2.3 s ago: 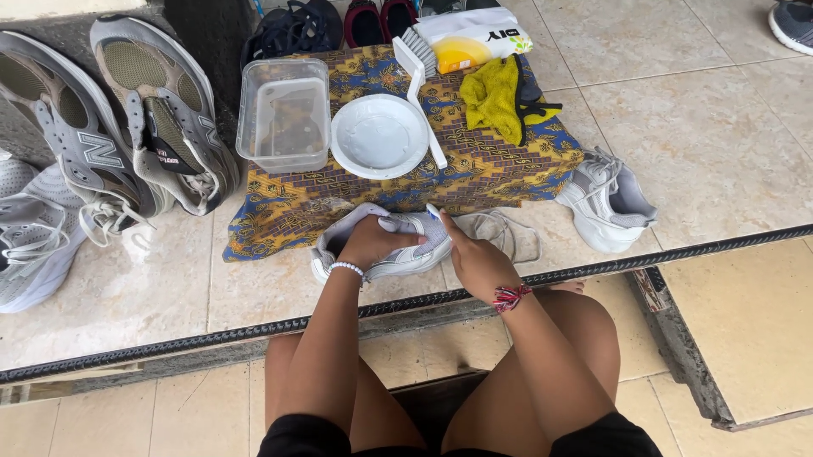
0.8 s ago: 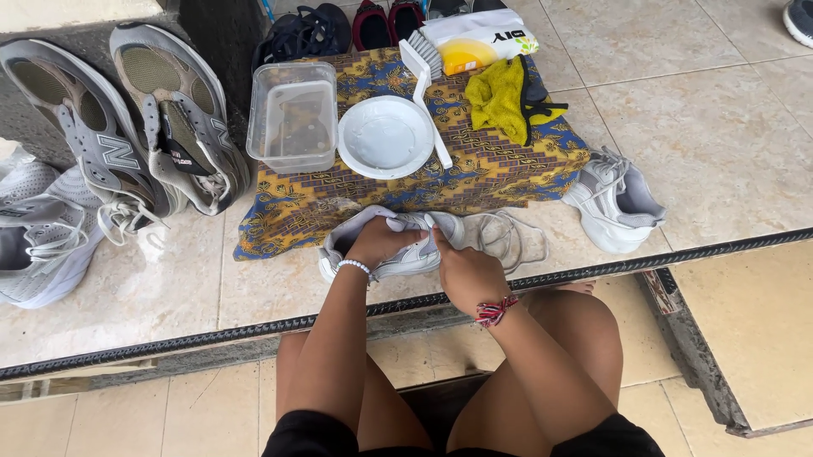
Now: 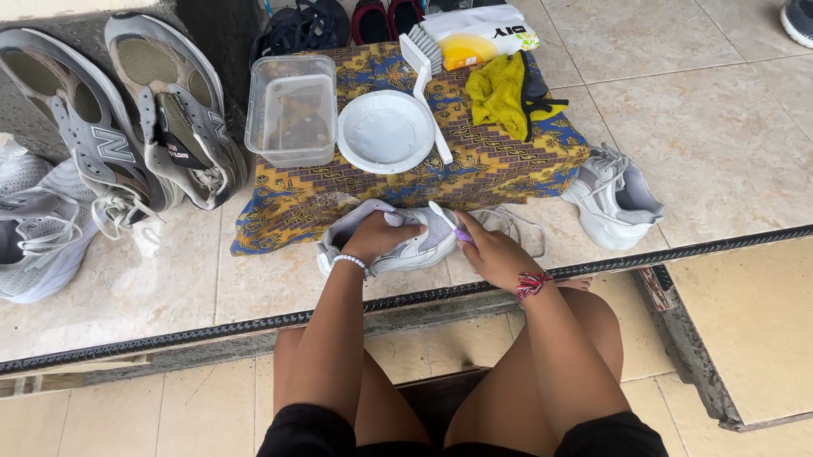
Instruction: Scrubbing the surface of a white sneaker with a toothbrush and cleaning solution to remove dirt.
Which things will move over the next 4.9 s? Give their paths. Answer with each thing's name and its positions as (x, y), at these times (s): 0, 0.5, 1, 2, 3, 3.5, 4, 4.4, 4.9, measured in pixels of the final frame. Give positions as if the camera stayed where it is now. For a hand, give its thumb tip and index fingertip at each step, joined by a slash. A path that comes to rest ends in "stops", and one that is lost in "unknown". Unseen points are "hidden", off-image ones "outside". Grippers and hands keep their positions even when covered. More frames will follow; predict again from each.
purple and white toothbrush: (461, 234) (459, 245) (474, 225) (476, 228) (490, 220) (458, 240) (481, 221) (460, 242) (483, 222)
left hand: (427, 231)/(402, 220) (431, 244)/(416, 229) (426, 245)/(417, 234) (429, 245)/(418, 234) (424, 244)/(414, 238) stops
right hand: (466, 245)/(457, 215) (465, 228)/(481, 265) (463, 218)/(478, 231) (472, 214)/(480, 227) (490, 207)/(495, 219) (450, 227)/(460, 240) (480, 210)/(487, 217) (455, 231)/(467, 243) (482, 210)/(492, 221)

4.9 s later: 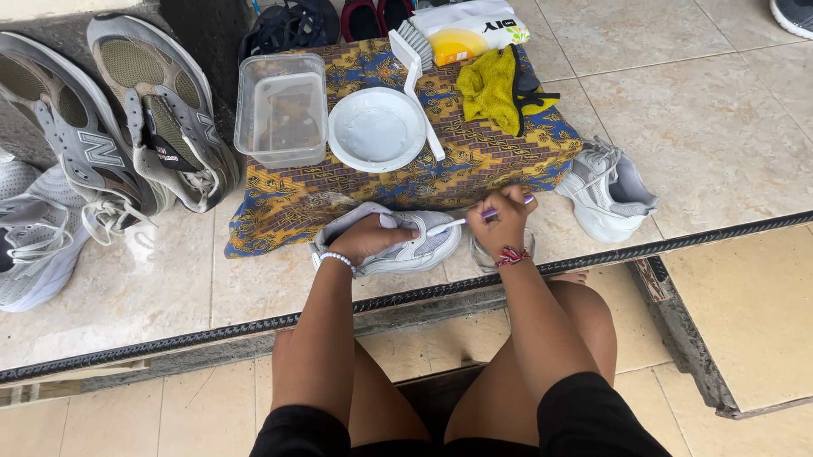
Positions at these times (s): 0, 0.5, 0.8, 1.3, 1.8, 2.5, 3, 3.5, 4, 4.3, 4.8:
purple and white toothbrush: (480, 216) (469, 220) (469, 221) (471, 221) (477, 211) (478, 214) (457, 224) (462, 218) (489, 214) (486, 217) (494, 213)
left hand: (419, 236)/(408, 235) (418, 221)/(409, 241) (421, 227)/(412, 241) (422, 235)/(415, 231) (422, 223)/(410, 242) (418, 199)/(402, 218) (428, 213)/(417, 220) (403, 201)/(403, 207) (419, 230)/(416, 226) (418, 238)/(417, 235) (421, 240)/(418, 233)
right hand: (479, 204)/(489, 215) (466, 209)/(476, 217) (468, 210)/(476, 219) (468, 210)/(477, 220) (473, 203)/(482, 210) (477, 207)/(485, 216) (454, 212)/(461, 225) (461, 202)/(465, 219) (487, 206)/(492, 226) (483, 208)/(494, 213) (494, 207)/(505, 215)

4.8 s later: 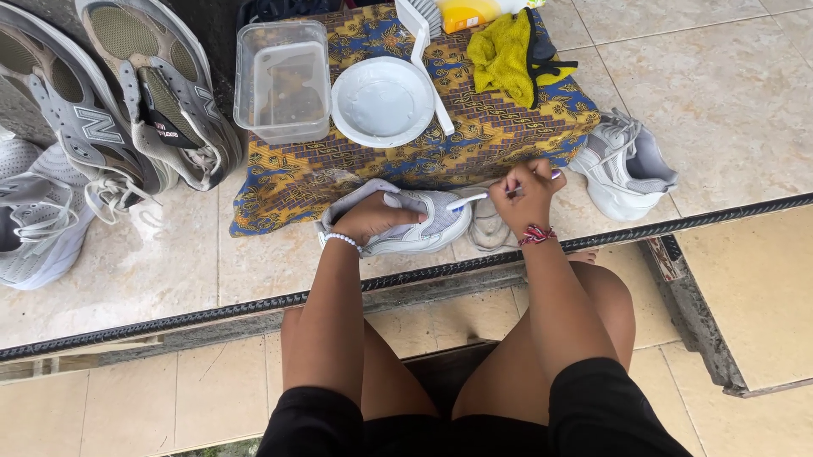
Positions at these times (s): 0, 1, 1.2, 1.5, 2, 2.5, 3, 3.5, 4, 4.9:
white unlaced sneaker: (395, 221) (394, 221) (396, 221) (399, 217) (407, 217) (402, 216) (407, 202) stops
purple and white toothbrush: (503, 190) (476, 201) (478, 201) (483, 196) (489, 195) (482, 187) (437, 132) (349, 88) (320, 107) (457, 186)
left hand: (427, 219)/(424, 212) (444, 211)/(409, 214) (400, 246)/(382, 215) (393, 225)/(382, 225) (394, 198)/(383, 184) (378, 251)/(343, 206) (388, 236)/(352, 199) (383, 226)/(337, 180) (372, 218)/(358, 201) (389, 229)/(354, 201)
right hand: (503, 185)/(514, 193) (470, 192)/(481, 201) (476, 193)/(486, 200) (481, 180)/(489, 190) (474, 183)/(495, 195) (480, 169)/(496, 199) (465, 147)/(443, 121) (372, 96)/(356, 87) (356, 111)/(341, 104) (440, 173)/(456, 189)

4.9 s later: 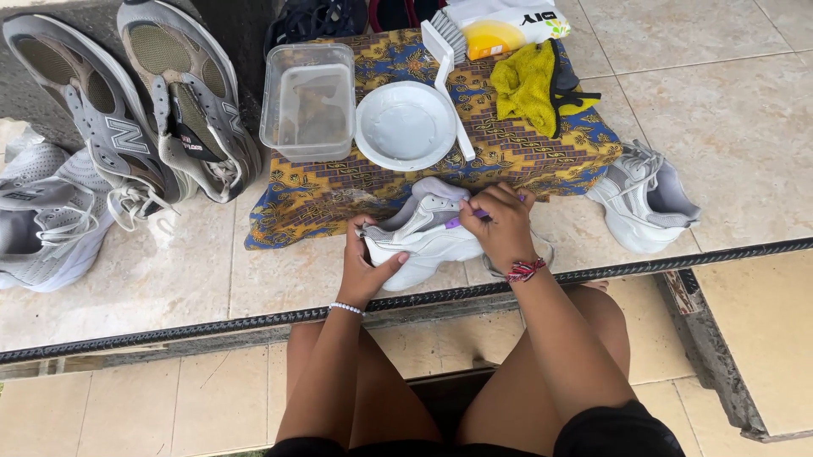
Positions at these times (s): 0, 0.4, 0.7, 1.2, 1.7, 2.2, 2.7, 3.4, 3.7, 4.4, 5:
white unlaced sneaker: (426, 234) (431, 229) (439, 235) (441, 235) (443, 231) (440, 235) stops
purple and white toothbrush: (475, 215) (483, 201) (504, 206) (505, 222) (507, 208) (512, 203) (496, 221) (487, 221) (476, 229) (504, 213) (507, 216)
left hand: (404, 254)/(370, 223) (403, 253)/(370, 224) (410, 258)/(374, 227) (411, 259)/(402, 242) (425, 254)/(431, 236) (433, 233)/(430, 231) (423, 218)/(436, 222) (426, 222)/(443, 221) stops
right hand: (459, 200)/(475, 218) (490, 186)/(501, 204) (516, 185)/(527, 202) (486, 210)/(511, 223) (498, 193)/(515, 213) (512, 184)/(520, 208) (479, 205)/(493, 222) (472, 207)/(487, 221) (457, 215)/(473, 231) (502, 197)/(511, 213) (505, 200)/(515, 215)

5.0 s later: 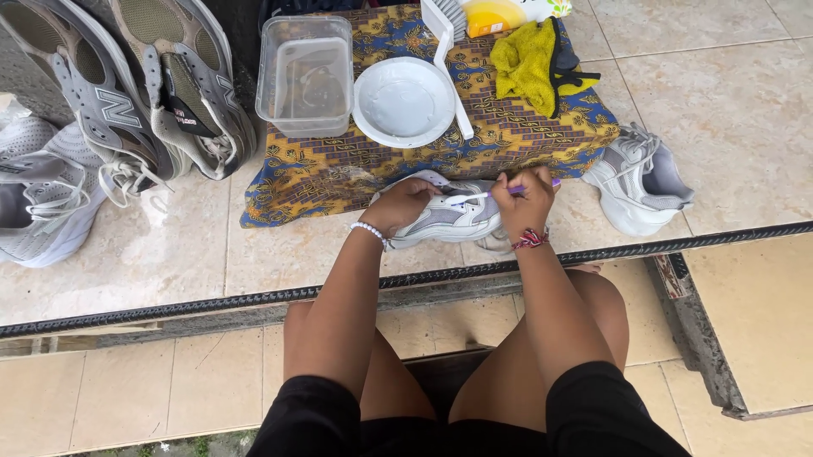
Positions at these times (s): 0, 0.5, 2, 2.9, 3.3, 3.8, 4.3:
purple and white toothbrush: (506, 192) (515, 192) (477, 197) (503, 189) (486, 205) (496, 200) (515, 187)
right hand: (504, 176)/(514, 191) (513, 176)/(524, 192) (465, 182)/(481, 199) (486, 174)/(506, 190) (463, 196)/(484, 208) (476, 189)/(496, 204) (506, 171)/(522, 187)

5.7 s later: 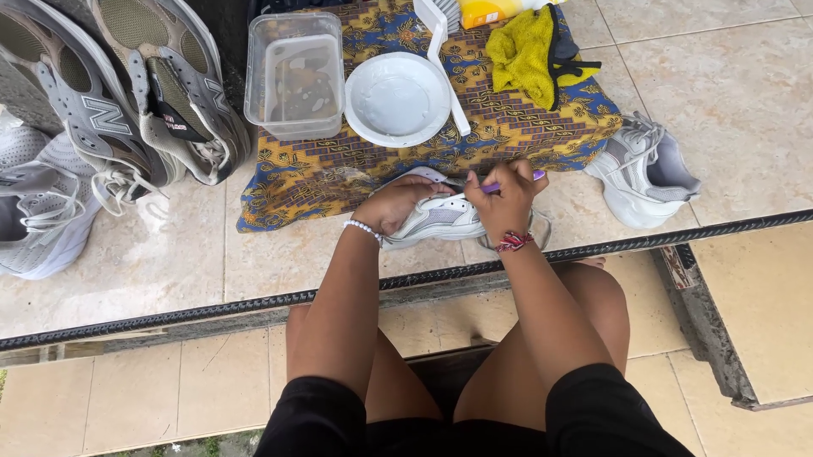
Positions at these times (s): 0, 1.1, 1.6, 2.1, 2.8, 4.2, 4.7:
purple and white toothbrush: (488, 189) (467, 192) (484, 180) (473, 180) (457, 204) (460, 204) (479, 197)
left hand: (433, 183)/(443, 187) (406, 150)/(437, 191) (413, 141)/(450, 192) (414, 145)/(444, 191) (421, 144)/(452, 194) stops
right hand: (466, 174)/(486, 190) (446, 177)/(468, 194) (464, 165)/(486, 182) (452, 162)/(476, 177) (433, 193)/(455, 206) (438, 195)/(460, 206) (457, 183)/(478, 198)

